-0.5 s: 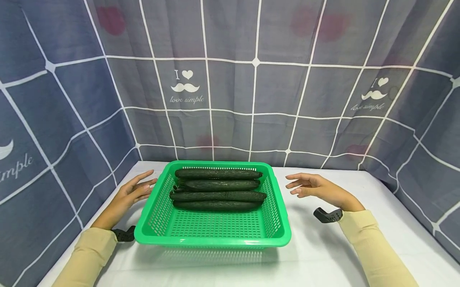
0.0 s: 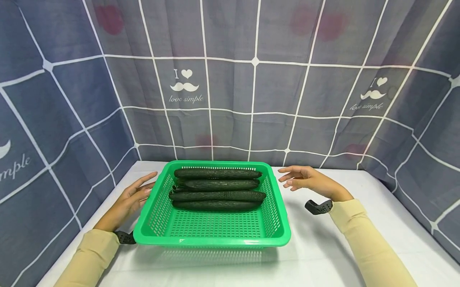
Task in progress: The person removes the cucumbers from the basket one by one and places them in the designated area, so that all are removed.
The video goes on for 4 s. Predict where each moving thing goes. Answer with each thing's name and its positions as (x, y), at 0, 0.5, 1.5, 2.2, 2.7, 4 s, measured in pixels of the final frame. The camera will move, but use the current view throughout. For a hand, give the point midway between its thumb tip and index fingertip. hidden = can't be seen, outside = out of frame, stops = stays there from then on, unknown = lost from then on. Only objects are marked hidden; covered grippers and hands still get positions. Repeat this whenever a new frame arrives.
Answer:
left hand: (149, 182) (155, 187) stops
right hand: (284, 180) (275, 172) (256, 162) (243, 162) (233, 163) (222, 172)

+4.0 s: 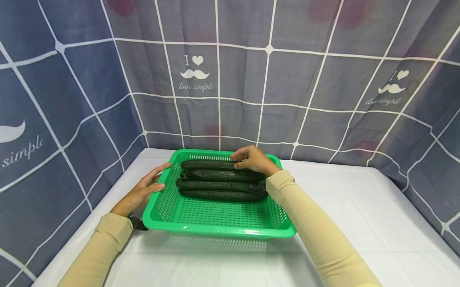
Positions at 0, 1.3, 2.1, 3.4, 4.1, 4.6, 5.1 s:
dark green cucumber: (224, 165) (224, 164) (225, 159) (234, 147) (247, 149) (258, 153) (272, 159)
right hand: (230, 163) (230, 164) (233, 159) (247, 147) (265, 151) (276, 155) (289, 161)

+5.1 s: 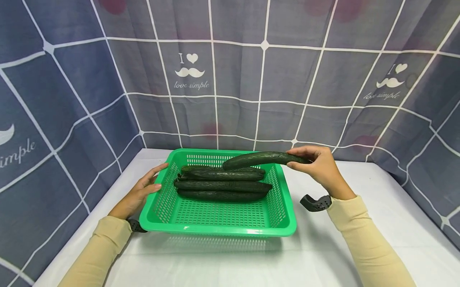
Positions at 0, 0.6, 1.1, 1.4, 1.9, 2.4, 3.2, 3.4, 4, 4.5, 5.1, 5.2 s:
dark green cucumber: (269, 157) (280, 164) (288, 165) (294, 165) (301, 166) (313, 166) (329, 165) (327, 170) (324, 175) (321, 179) (322, 185) (321, 185)
right hand: (287, 160) (299, 166) (307, 168) (312, 168) (318, 169) (330, 169) (348, 172) (344, 174) (331, 179) (326, 181) (323, 187) (323, 188)

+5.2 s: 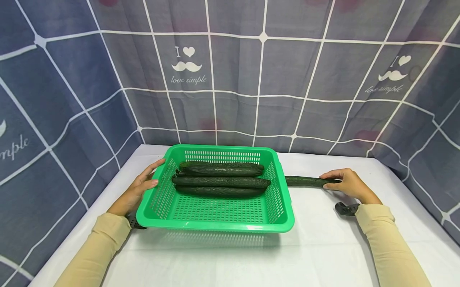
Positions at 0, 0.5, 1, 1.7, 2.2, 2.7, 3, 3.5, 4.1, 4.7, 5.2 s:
right hand: (322, 184) (322, 182) (322, 178) (314, 175) (308, 180) (301, 177) (296, 175) (284, 172) (266, 165) (250, 156) (237, 153)

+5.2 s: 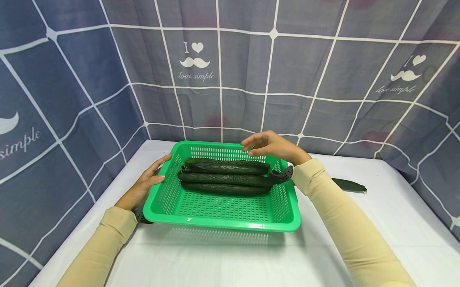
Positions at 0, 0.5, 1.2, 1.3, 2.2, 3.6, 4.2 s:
dark green cucumber: (231, 167) (231, 167) (231, 167) (231, 167) (229, 169) (225, 160) (227, 152)
right hand: (244, 151) (233, 155) (229, 160) (230, 161) (233, 172) (231, 160) (237, 154)

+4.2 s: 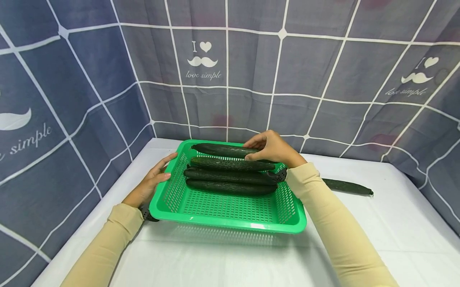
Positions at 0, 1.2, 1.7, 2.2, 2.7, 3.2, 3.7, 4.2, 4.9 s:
dark green cucumber: (233, 151) (259, 157) (272, 163) (284, 168) (299, 174) (312, 176) (323, 177) (333, 180) (338, 185)
right hand: (243, 154) (276, 160) (289, 166) (301, 173) (314, 177) (325, 179) (337, 180) (346, 184) (352, 190)

